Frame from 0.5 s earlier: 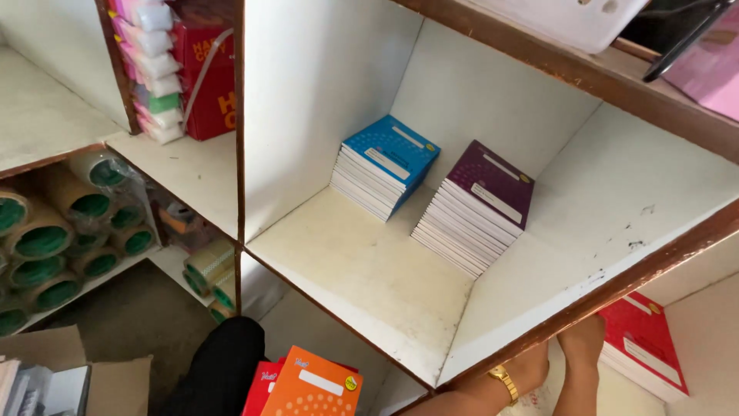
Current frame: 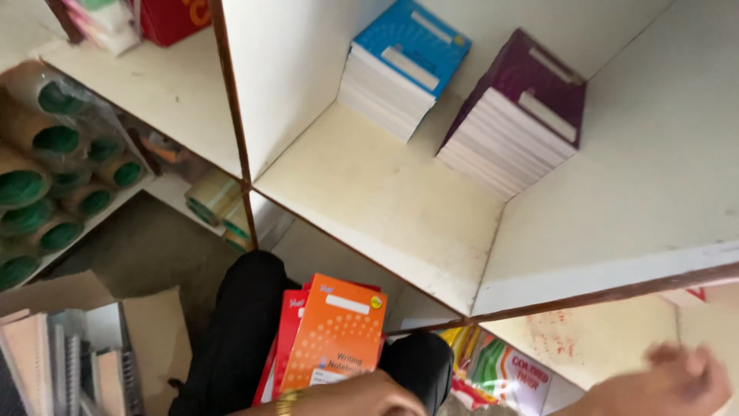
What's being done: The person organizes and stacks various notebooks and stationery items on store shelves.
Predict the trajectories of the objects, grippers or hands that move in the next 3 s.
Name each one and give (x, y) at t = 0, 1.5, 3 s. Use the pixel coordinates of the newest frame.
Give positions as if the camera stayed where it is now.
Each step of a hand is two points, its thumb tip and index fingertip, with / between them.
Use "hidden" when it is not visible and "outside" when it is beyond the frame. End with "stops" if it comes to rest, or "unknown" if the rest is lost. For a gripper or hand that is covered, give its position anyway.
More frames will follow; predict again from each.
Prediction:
stack of orange writing notebooks: (333, 344) (323, 354) (429, 215)
right hand: (676, 353)/(674, 352) (356, 350)/(361, 345) (440, 246)/(459, 242)

